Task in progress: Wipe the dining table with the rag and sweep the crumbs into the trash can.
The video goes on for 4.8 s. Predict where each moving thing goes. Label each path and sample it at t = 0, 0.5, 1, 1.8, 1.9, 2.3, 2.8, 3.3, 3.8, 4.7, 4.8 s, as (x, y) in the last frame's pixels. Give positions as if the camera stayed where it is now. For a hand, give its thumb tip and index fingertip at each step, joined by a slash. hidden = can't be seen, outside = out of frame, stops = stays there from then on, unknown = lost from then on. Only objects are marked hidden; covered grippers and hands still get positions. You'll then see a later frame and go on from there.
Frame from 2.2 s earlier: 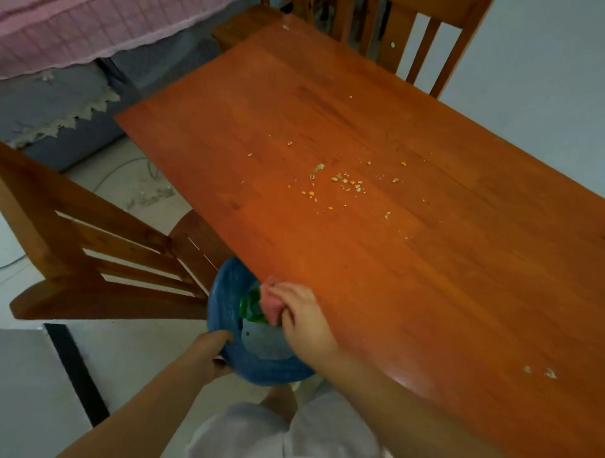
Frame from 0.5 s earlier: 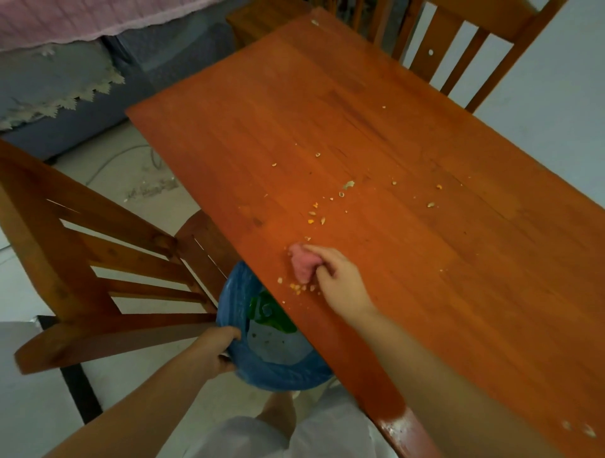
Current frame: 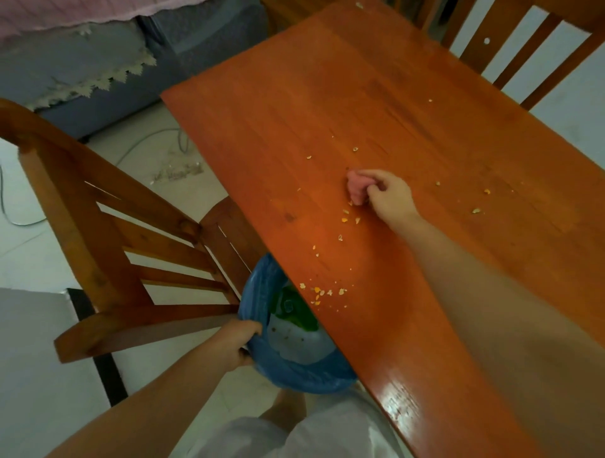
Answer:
pink rag: (358, 186) (298, 315) (374, 278) (400, 293) (337, 317) (406, 165) (338, 187) (307, 162) (296, 200) (350, 234) (331, 265)
blue trash can with liner: (294, 329) (292, 334) (302, 348) (306, 349) (303, 343) (298, 331) (291, 326) (289, 328) (288, 328) (299, 338) (301, 345)
left hand: (263, 337)/(261, 327) (261, 348)/(262, 337) (268, 368)/(270, 355) (276, 371)/(273, 356) (273, 363)/(270, 350) (267, 344)/(267, 333) (261, 331)/(264, 320) (256, 332)/(263, 320) (255, 333)/(259, 323) (266, 351)/(271, 337) (269, 359)/(273, 344)
right hand: (373, 188)/(355, 176) (314, 320)/(292, 307) (388, 288)/(375, 264) (418, 309)/(409, 282) (356, 324)/(338, 301) (416, 177)/(401, 161) (353, 202)/(330, 196) (317, 158)/(303, 153) (313, 198)/(293, 192) (365, 236)/(347, 216) (351, 269)/(331, 250)

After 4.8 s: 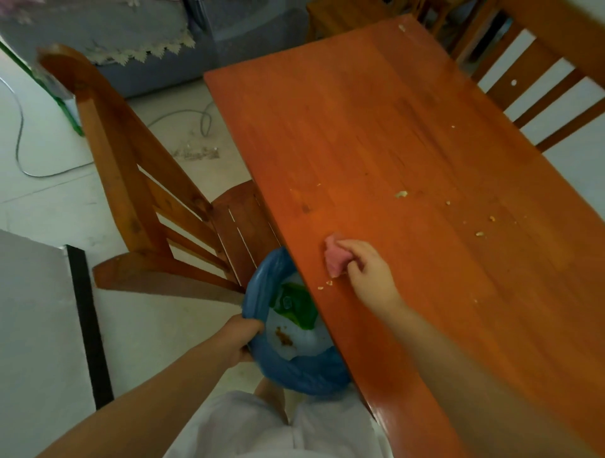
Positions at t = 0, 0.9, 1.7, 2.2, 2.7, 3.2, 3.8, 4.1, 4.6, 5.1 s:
pink rag: (337, 257) (346, 367) outside outside hidden hidden outside outside outside outside
blue trash can with liner: (295, 327) (309, 399) outside outside outside outside outside outside outside outside
left hand: (264, 334)/(269, 322) (262, 420)/(265, 412) outside outside outside outside outside outside outside outside
right hand: (354, 263)/(339, 243) (361, 382)/(353, 347) outside outside unknown

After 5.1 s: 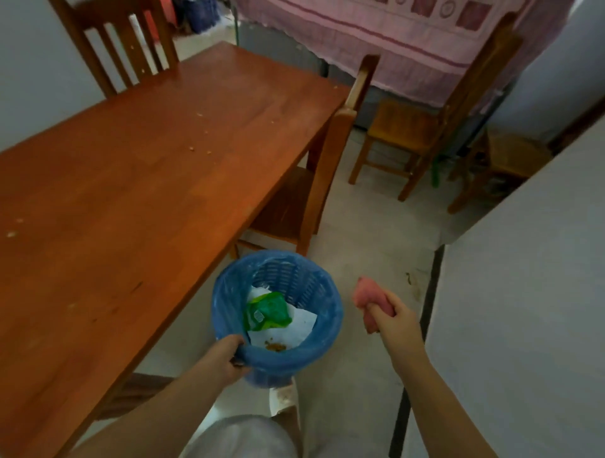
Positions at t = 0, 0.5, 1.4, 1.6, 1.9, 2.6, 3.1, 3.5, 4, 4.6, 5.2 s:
pink rag: (371, 299) (252, 143) (255, 164) (282, 202) (231, 125) (227, 181) (190, 126) (196, 191) (227, 174) (264, 192) (199, 202)
blue trash can with liner: (277, 314) (279, 259) (287, 227) (288, 229) (284, 231) (273, 240) (273, 235) (270, 242) (277, 239) (282, 239) (261, 266)
left hand: (247, 344)/(247, 338) (267, 288)/(264, 291) (292, 246)/(290, 245) (290, 244)/(288, 245) (290, 250)/(284, 256) (272, 260)/(267, 263) (274, 250)/(269, 255) (273, 260)/(268, 266) (280, 264)/(276, 269) (284, 264)/(281, 269) (278, 286)/(273, 295)
right hand: (368, 300)/(360, 291) (258, 146)/(245, 147) (263, 158)/(249, 162) (284, 191)/(273, 203) (239, 126)/(229, 127) (233, 171)/(217, 175) (200, 124)/(186, 126) (204, 182)/(190, 191) (232, 168)/(218, 174) (270, 193)/(261, 190) (209, 194)/(188, 196)

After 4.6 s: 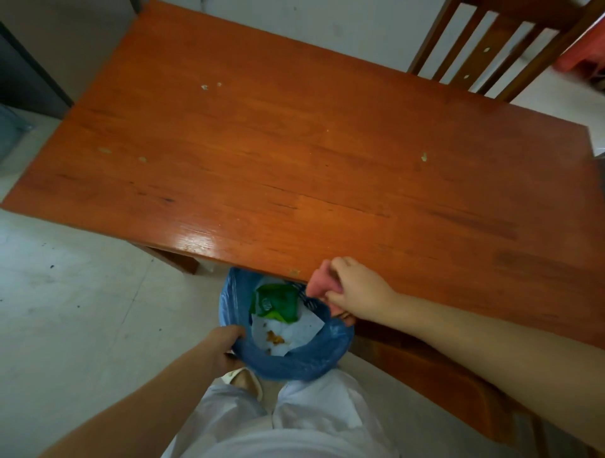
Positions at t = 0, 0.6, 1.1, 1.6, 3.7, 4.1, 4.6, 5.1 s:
pink rag: (323, 282) (284, 212) (339, 118) (184, 252) (36, 186) (23, 186) (52, 174) hidden
blue trash can with liner: (285, 324) (243, 308) (227, 301) (204, 299) (97, 295) (76, 297) (22, 309) outside
left hand: (246, 339)/(245, 335) (212, 342)/(209, 336) (200, 333)/(197, 331) (184, 327)/(184, 324) (52, 352)/(63, 344) (30, 358)/(37, 352) outside outside
right hand: (324, 292)/(326, 277) (298, 218)/(286, 198) (347, 122)/(333, 120) (199, 243)/(175, 233) (54, 178)/(23, 175) (39, 176)/(19, 171) (65, 170)/(46, 160) outside

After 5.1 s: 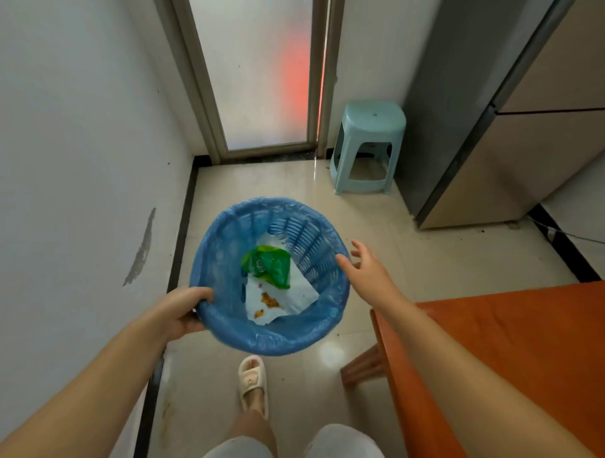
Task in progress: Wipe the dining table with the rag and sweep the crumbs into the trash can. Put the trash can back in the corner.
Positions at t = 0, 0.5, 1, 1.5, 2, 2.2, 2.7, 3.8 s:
blue trash can with liner: (271, 276) (259, 200) (275, 131) (243, 90) (213, 93) (212, 109) (210, 159) (211, 158)
left hand: (215, 303)/(220, 296) (203, 189)/(205, 184) (232, 113)/(237, 119) (206, 78)/(211, 72) (184, 84)/(186, 87) (190, 104)/(189, 108) (199, 160)/(196, 160) (204, 51)/(194, 39)
right hand: (335, 255)/(348, 240) (310, 181)/(309, 171) (312, 104)/(312, 100) (267, 65)/(269, 63) (228, 68)/(226, 71) (222, 83)/(219, 88) (218, 139)/(216, 141) (200, 36)/(190, 35)

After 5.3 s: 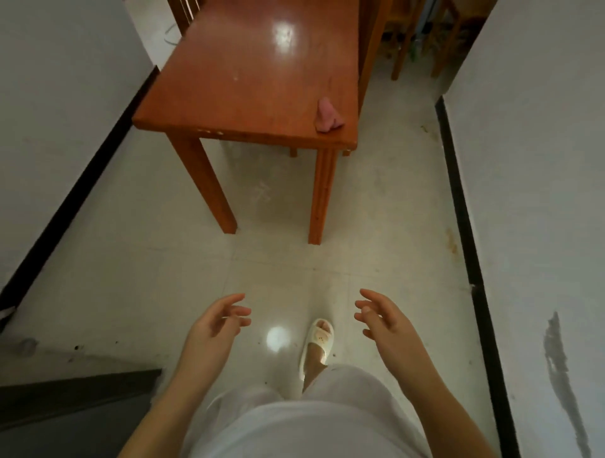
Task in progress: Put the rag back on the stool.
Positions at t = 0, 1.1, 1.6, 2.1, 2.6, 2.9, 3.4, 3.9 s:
pink rag: (328, 115) (318, 69) (341, 55) (303, 127) outside outside outside outside
left hand: (234, 317)/(249, 298) (275, 110)/(281, 103) (283, 104)/(290, 100) (302, 128)/(318, 131) (243, 351)/(237, 382) outside outside outside
right hand: (365, 304)/(359, 288) (319, 111)/(335, 102) (341, 105)/(353, 94) (319, 215)/(339, 213) outside outside outside outside

